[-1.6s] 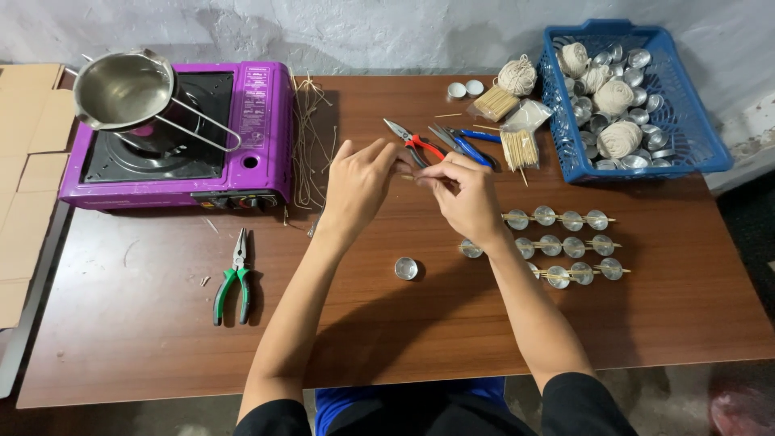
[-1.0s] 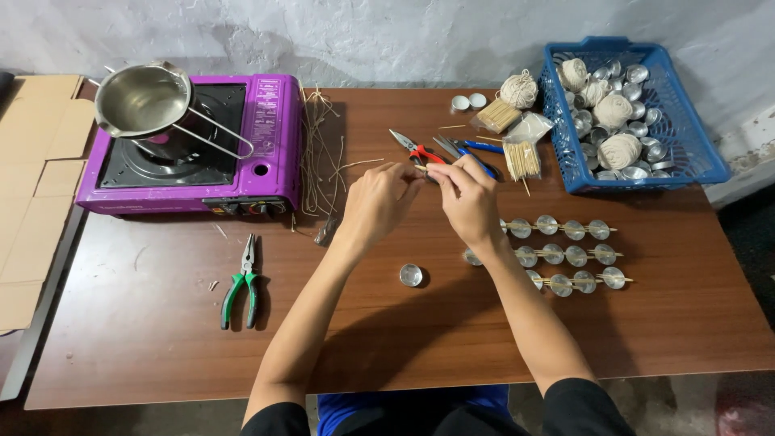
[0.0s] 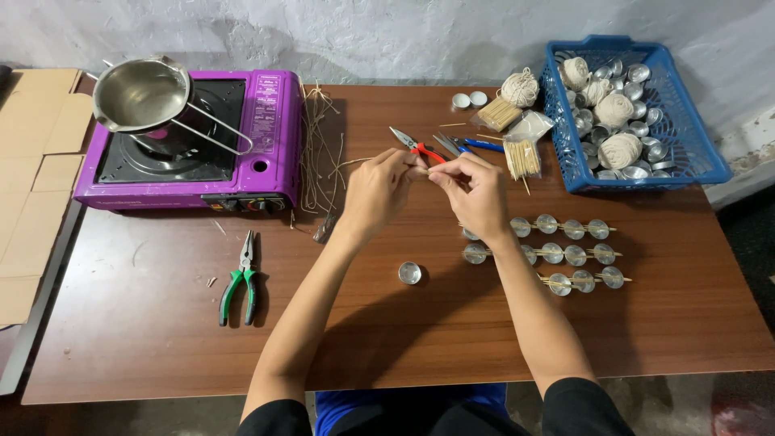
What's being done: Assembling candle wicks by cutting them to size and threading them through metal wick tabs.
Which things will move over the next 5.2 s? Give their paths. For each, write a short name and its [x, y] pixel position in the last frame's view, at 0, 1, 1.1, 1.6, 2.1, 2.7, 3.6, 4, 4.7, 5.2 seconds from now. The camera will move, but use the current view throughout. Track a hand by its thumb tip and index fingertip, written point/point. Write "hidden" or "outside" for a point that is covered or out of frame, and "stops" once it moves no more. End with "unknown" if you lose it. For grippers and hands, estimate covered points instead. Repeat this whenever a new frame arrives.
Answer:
red and black needle-nose pliers: [418, 148] [418, 148] [418, 148] [418, 148] [418, 148] [418, 148] [418, 148] [418, 148] [419, 154] [431, 172]
wooden toothpick wick holder: [425, 172] [432, 165] [431, 165] [425, 166] [431, 165] [431, 165] [427, 161] [400, 159] [405, 149] [405, 146]
left hand: [424, 171]/[417, 166] [432, 172]/[431, 166] [431, 169]/[429, 165] [424, 170]/[424, 169] [426, 171]/[424, 166] [429, 170]/[426, 166] [425, 163]/[423, 156] [398, 151]/[396, 142] [401, 159]/[402, 140] [404, 161]/[393, 136]
right hand: [430, 172]/[430, 173] [436, 167]/[435, 165] [433, 167]/[433, 166] [431, 170]/[425, 163] [437, 168]/[432, 162] [435, 175]/[432, 168] [433, 173]/[430, 158] [442, 176]/[446, 161] [415, 160]/[434, 163] [451, 184]/[459, 209]

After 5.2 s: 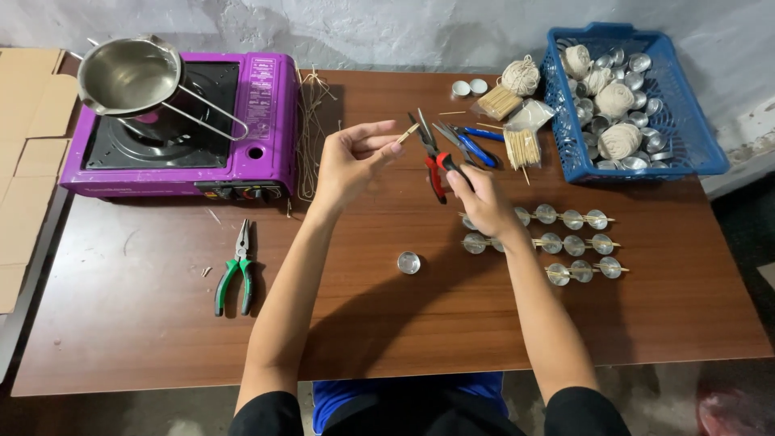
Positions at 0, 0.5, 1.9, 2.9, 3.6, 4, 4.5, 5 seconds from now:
left hand: [406, 149]/[395, 122] [400, 145]/[389, 119] [418, 139]/[416, 139] [416, 141]/[413, 134] [413, 140]/[410, 131] [415, 138]/[409, 135] stops
right hand: [453, 172]/[460, 199] [442, 176]/[444, 196] [442, 187]/[436, 188] [439, 185]/[438, 190] stops

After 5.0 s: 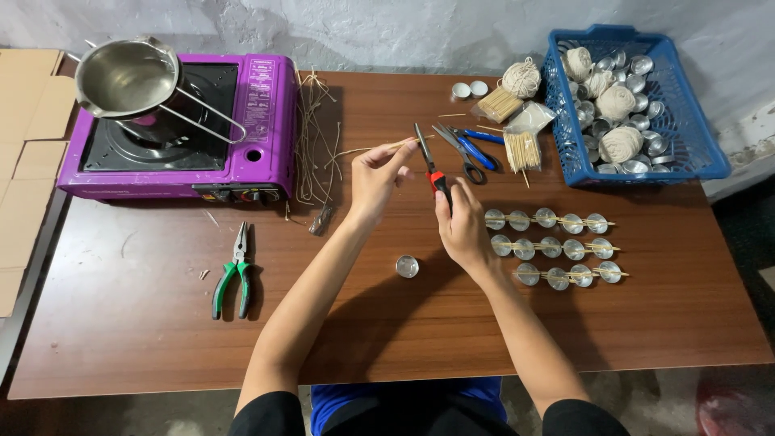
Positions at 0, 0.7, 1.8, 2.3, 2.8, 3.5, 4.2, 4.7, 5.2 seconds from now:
red and black needle-nose pliers: [436, 176] [439, 174] [431, 164] [417, 169] [422, 173] stops
black-handled scissors: [463, 155] [463, 155] [463, 155] [463, 155] [461, 152] [455, 153] [406, 163] [409, 170] [411, 174]
wooden toothpick wick holder: [411, 143] [416, 146] [364, 134] [387, 215] stops
long waxed wick string: [339, 154] [339, 154] [339, 154] [339, 154] [365, 148] [355, 134] [368, 138] [374, 149] [377, 151]
left hand: [416, 146]/[412, 140] [420, 148]/[416, 143] [361, 135]/[363, 130] [386, 219]/[381, 214] [371, 159]/[370, 152] [375, 136]/[375, 133] [399, 140]/[382, 128] [402, 150]/[387, 135] [404, 158]/[390, 139]
right hand: [438, 191]/[438, 198] [440, 194]/[443, 197] [428, 175]/[444, 182] [413, 189]/[434, 179] [475, 171]/[475, 163] [462, 176]/[469, 159] [403, 177]/[406, 182] [402, 190]/[405, 194] [405, 195]/[406, 202]

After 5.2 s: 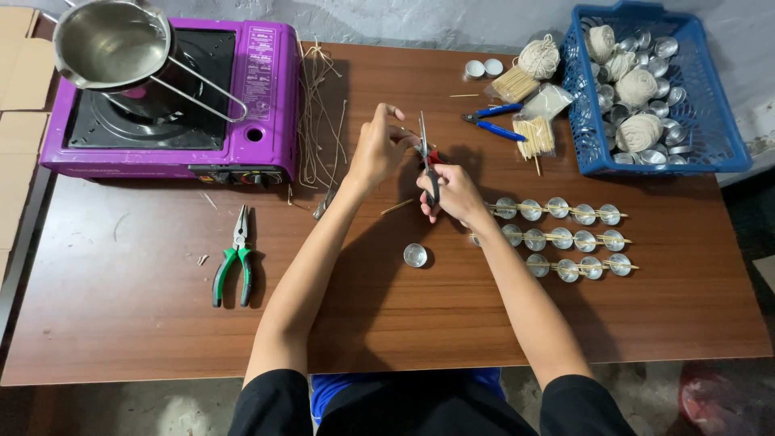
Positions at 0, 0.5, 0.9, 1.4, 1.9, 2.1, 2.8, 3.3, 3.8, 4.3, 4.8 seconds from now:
black-handled scissors: [427, 161] [427, 160] [465, 142] [473, 139] stops
wooden toothpick wick holder: [397, 206] [397, 206] [397, 206] [397, 206] [397, 206] [399, 206] [459, 167] [463, 164] [473, 156] [477, 157] [462, 175]
long waxed wick string: [395, 136] [395, 138] hidden hidden hidden hidden [352, 145] stops
short wick piece: hidden [410, 131] [403, 125] [395, 117] [386, 108] [390, 106] [442, 136] [454, 149] [469, 165] [477, 168] [461, 171]
left hand: [416, 141]/[402, 120] [416, 142]/[401, 121] [381, 132]/[381, 118] [387, 143]/[384, 136] [391, 111]/[395, 108] [399, 109]/[403, 103] [445, 135]/[443, 125] [461, 150]/[459, 143] [476, 166]/[470, 164] [483, 174]/[483, 167] [471, 178]/[474, 159]
right hand: [417, 181]/[418, 188] [417, 179]/[420, 189] [464, 169]/[464, 158] [477, 163]/[483, 146] [441, 165]/[440, 163] [405, 208]/[404, 197] [459, 178]/[459, 169] [466, 176]/[467, 168] [475, 170]/[479, 160] [481, 169]/[484, 155] [468, 185]/[465, 172]

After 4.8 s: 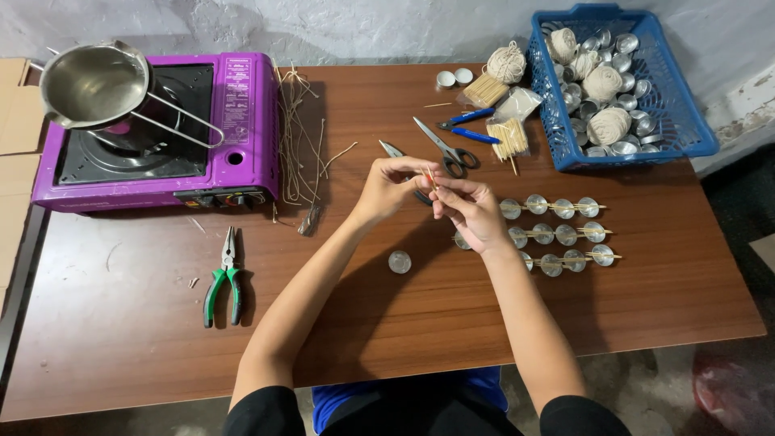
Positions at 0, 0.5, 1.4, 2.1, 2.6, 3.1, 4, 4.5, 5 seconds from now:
aluminium tealight cup: [400, 262] [400, 262] [400, 262] [400, 262] [400, 262] [400, 262] [400, 262] [412, 265] [491, 267]
wooden toothpick wick holder: [432, 180] [435, 192] [438, 179] [405, 206] [399, 249] [401, 264] [400, 264] [410, 265] [492, 267]
short wick piece: [430, 177] [433, 188] [439, 178] [405, 202] [400, 248] [400, 263] [401, 263] [413, 264] [493, 266]
left hand: [438, 183]/[439, 164] [438, 190]/[434, 181] [442, 181]/[437, 176] [401, 210]/[396, 202] [388, 255]/[389, 248] [382, 268]/[384, 263] [383, 278]/[386, 252] stops
right hand: [439, 189]/[436, 178] [440, 197]/[434, 186] [441, 181]/[439, 175] [419, 210]/[413, 202] [416, 250]/[410, 252] [417, 264]/[411, 265] [406, 281]/[404, 247] [411, 281]/[410, 255] [489, 281]/[493, 258]

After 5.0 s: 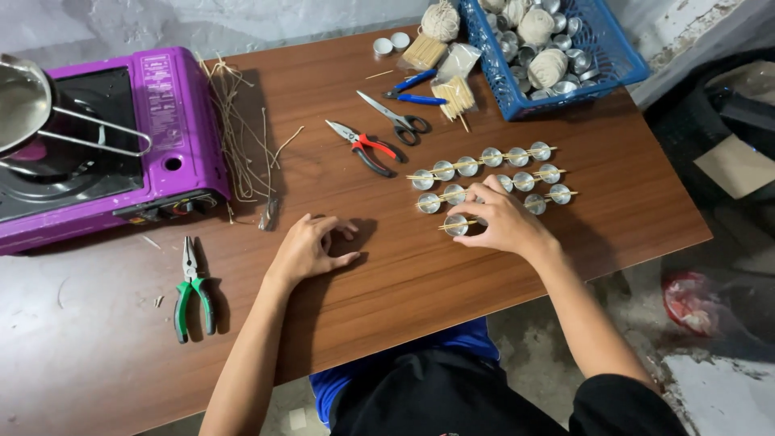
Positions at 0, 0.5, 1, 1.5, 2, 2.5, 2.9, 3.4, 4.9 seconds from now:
left hand: [354, 257]/[352, 232] [354, 253]/[353, 232] [354, 252]/[352, 234] [352, 250]/[352, 232] [349, 230]/[348, 231] [359, 187]/[371, 193] [365, 163]/[375, 188] [369, 155]/[378, 180] [375, 151]/[382, 176]
right hand: [456, 240]/[457, 216] [457, 241]/[456, 216] [459, 239]/[454, 211] [461, 238]/[458, 214] [463, 238]/[461, 212] [583, 94]/[586, 89] [565, 64]/[564, 60] [564, 92]/[573, 94] [560, 72]/[571, 76]

